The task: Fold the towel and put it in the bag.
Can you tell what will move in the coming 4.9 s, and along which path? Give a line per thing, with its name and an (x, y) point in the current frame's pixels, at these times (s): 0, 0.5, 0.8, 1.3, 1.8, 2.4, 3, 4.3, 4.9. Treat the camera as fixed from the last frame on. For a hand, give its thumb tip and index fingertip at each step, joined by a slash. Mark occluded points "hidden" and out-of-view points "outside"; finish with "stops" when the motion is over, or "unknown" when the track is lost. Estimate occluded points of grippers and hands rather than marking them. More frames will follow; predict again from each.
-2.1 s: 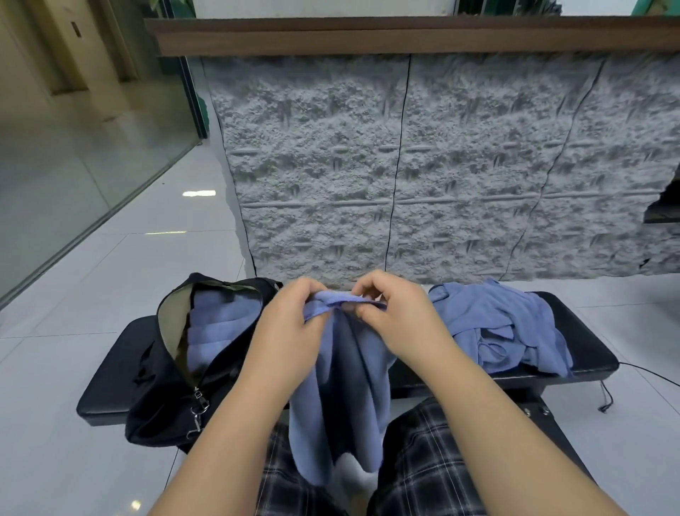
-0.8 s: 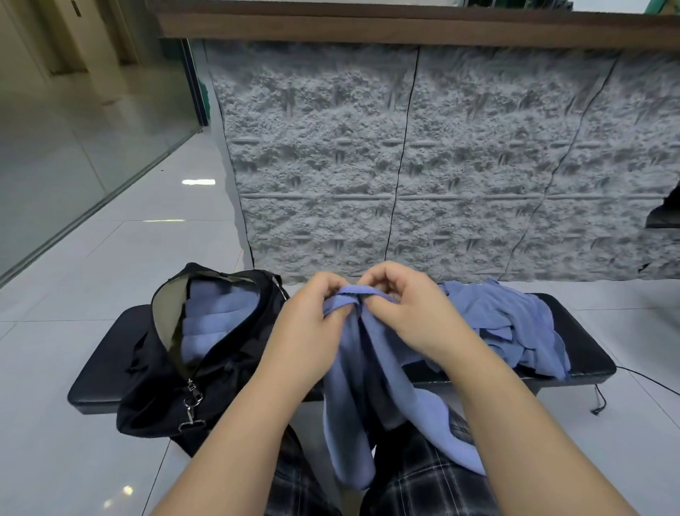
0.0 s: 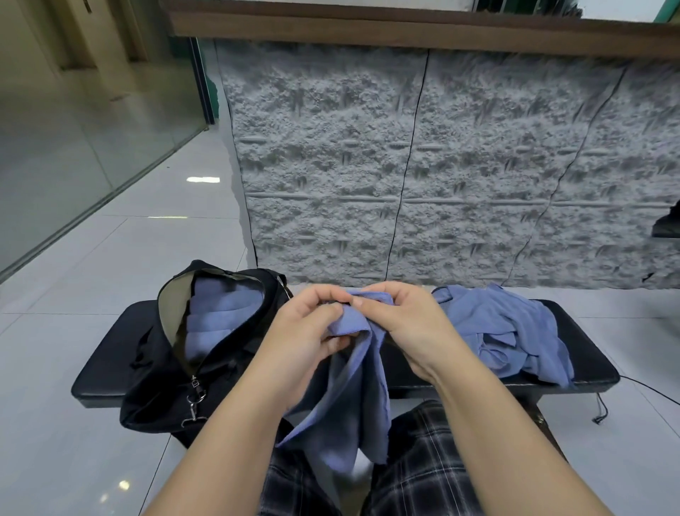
blue towel with Yoga Fitness print: (348, 383) (353, 378) (349, 391) (347, 397) (344, 395) (404, 332) (377, 339) (365, 359) (348, 385)
left hand: (342, 309)/(353, 300) (338, 291)/(348, 298) (348, 299)/(349, 307) (350, 300)/(350, 303) (346, 301)/(340, 307) (308, 344)/(299, 354) (257, 291)/(247, 302) (334, 292)/(344, 263) (349, 288)/(353, 286)
right hand: (348, 299)/(346, 298) (365, 287)/(358, 298) (359, 297)/(339, 306) (355, 308)/(333, 313) (350, 310)/(340, 312) (469, 240)/(456, 248) (501, 268)/(489, 276) (417, 246)/(421, 270) (357, 282)/(338, 290)

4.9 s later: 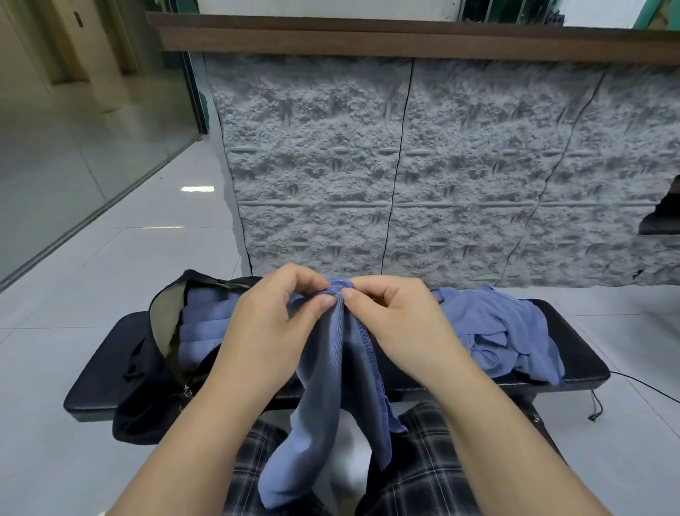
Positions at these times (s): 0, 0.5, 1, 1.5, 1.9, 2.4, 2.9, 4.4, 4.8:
blue towel with Yoga Fitness print: (331, 388) (327, 394) (363, 351) (360, 325) (365, 345) (361, 338) (355, 350) (341, 354) (340, 348)
left hand: (332, 293)/(334, 291) (336, 300)/(333, 300) (297, 303)/(285, 298) (294, 296)/(294, 304) (296, 326)/(298, 325) (306, 324)/(298, 311) (301, 329)/(291, 331) (311, 288)/(305, 285) (309, 286)/(304, 278)
right hand: (340, 287)/(321, 296) (334, 307)/(309, 295) (381, 266)/(369, 265) (390, 276)/(376, 273) (384, 284)/(372, 283) (406, 284)/(395, 283) (395, 304)/(384, 303) (371, 297)/(370, 301) (365, 291)/(363, 291)

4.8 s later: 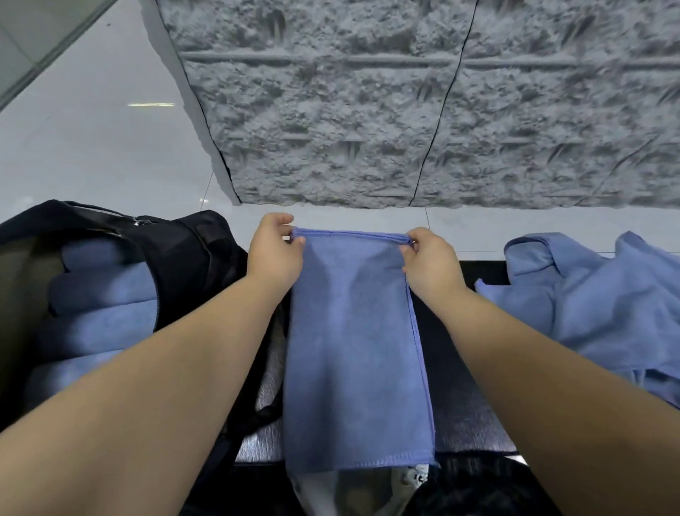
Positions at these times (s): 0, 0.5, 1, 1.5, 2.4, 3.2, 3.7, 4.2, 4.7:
left hand: (300, 234)/(292, 216) (354, 367)/(356, 324) (301, 446)/(304, 380) outside/(297, 464) (289, 422)/(304, 421) (267, 505)/(301, 451) (294, 428)/(312, 415) (295, 466)/(311, 441) (295, 442)/(309, 412)
right hand: (407, 243)/(401, 241) (402, 358)/(381, 307) (408, 424)/(437, 431) (413, 445)/(426, 458) (405, 427)/(410, 439) outside/(410, 494) (434, 445)/(397, 411) (412, 412)/(396, 406) (375, 425)/(373, 392)

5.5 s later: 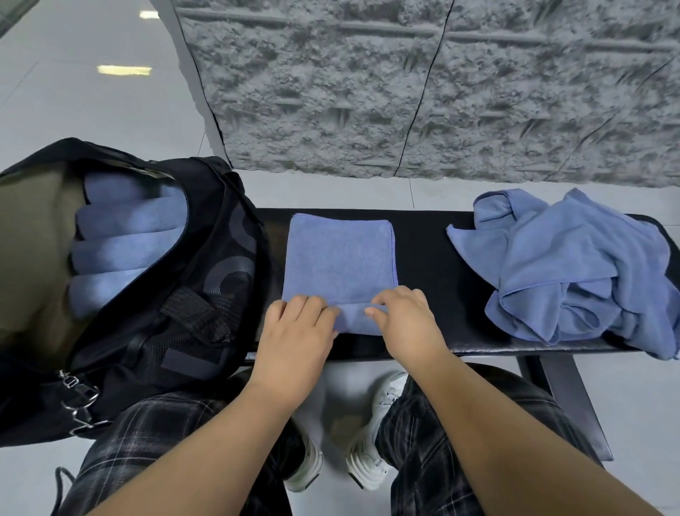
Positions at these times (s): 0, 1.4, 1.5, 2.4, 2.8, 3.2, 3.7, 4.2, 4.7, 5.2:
blue towel with Yoga Fitness print: (340, 277) (347, 281) (348, 279) (346, 312) (350, 302) (343, 289) (333, 271) (329, 253) (288, 246) (156, 247)
left hand: (328, 331)/(328, 317) (331, 335)/(329, 298) (329, 322)/(330, 294) (329, 311)/(331, 309) (337, 317)/(334, 289) (330, 278)/(321, 262) (311, 259)/(288, 237) (330, 261)/(335, 259) (294, 245)/(303, 229) (177, 254)/(195, 225)
right hand: (368, 303)/(374, 305) (367, 287)/(375, 280) (370, 285)/(372, 280) (364, 330)/(372, 315) (370, 296)/(374, 283) (368, 320)/(361, 284) (354, 293)/(349, 261) (333, 276)/(345, 264) (278, 276)/(277, 244) (177, 289)/(169, 258)

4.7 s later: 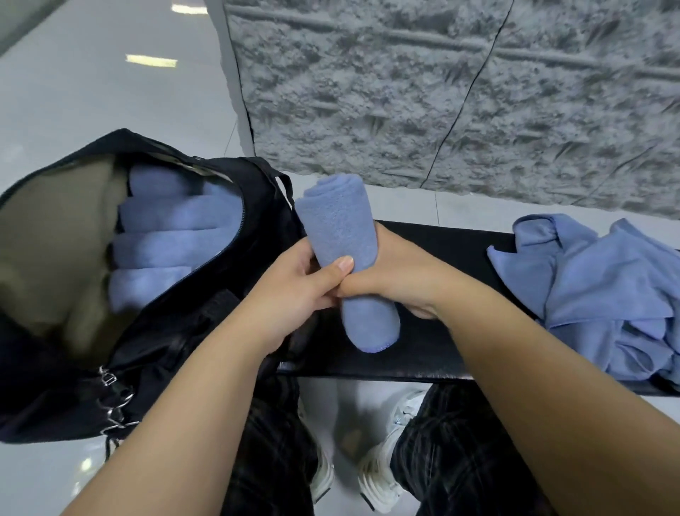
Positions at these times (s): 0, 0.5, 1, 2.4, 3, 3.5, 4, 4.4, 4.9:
blue towel with Yoga Fitness print: (351, 261) (241, 257) (160, 181) (152, 332) (154, 335) (128, 334) stops
black duffel bag: (143, 285) (143, 285) (190, 276) (190, 277) (186, 275) (159, 286) (162, 292) stops
left hand: (349, 258)/(357, 242) (251, 265)/(265, 233) (172, 332)/(143, 328) (120, 396)/(142, 390) (163, 358)/(177, 338) (200, 327)/(207, 277) (394, 344)/(385, 300) (415, 366)/(410, 326) (434, 379)/(424, 320)
right hand: (330, 289)/(326, 254) (236, 299)/(225, 263) (123, 178)/(186, 149) (198, 320)/(185, 294) (206, 321)/(186, 315) (265, 333)/(224, 291) (475, 312)/(465, 281) (548, 326)/(555, 300) (496, 318)/(502, 273)

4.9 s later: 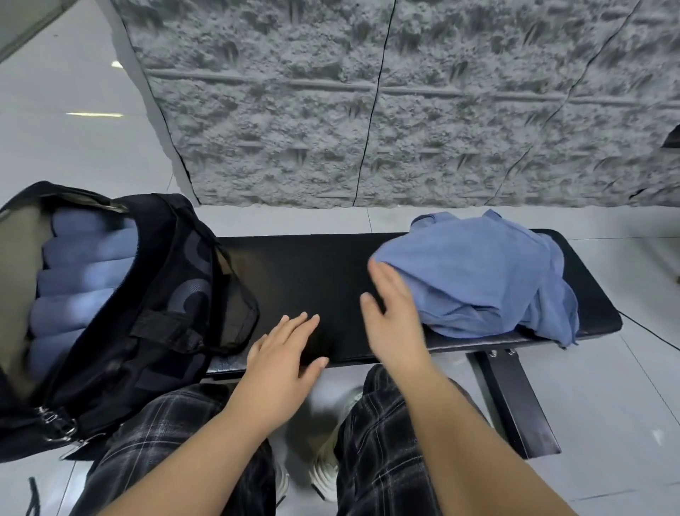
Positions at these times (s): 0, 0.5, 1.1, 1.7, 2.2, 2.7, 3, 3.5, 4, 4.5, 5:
blue microfiber towel: (462, 271) (365, 296) (349, 319) (350, 322) (338, 321) (344, 323) (339, 318) (313, 302) (304, 314) (306, 321) (306, 324)
left hand: (324, 350)/(315, 306) (261, 319)/(271, 329) (234, 316)/(249, 318) (284, 327)/(276, 325) (237, 298)/(241, 298) (259, 288)/(254, 295) (316, 323)/(312, 320) (308, 324)/(315, 330) (293, 301)/(306, 302) (294, 303)/(286, 310) (294, 305)/(282, 313)
right hand: (366, 294)/(368, 260) (300, 330)/(291, 293) (276, 348)/(279, 354) (322, 299)/(317, 317) (406, 301)/(400, 310) (395, 305)/(388, 313) (360, 301)/(340, 314) (339, 289)/(346, 296) (307, 294)/(301, 294) (301, 299)/(286, 304) (300, 306)/(284, 316)

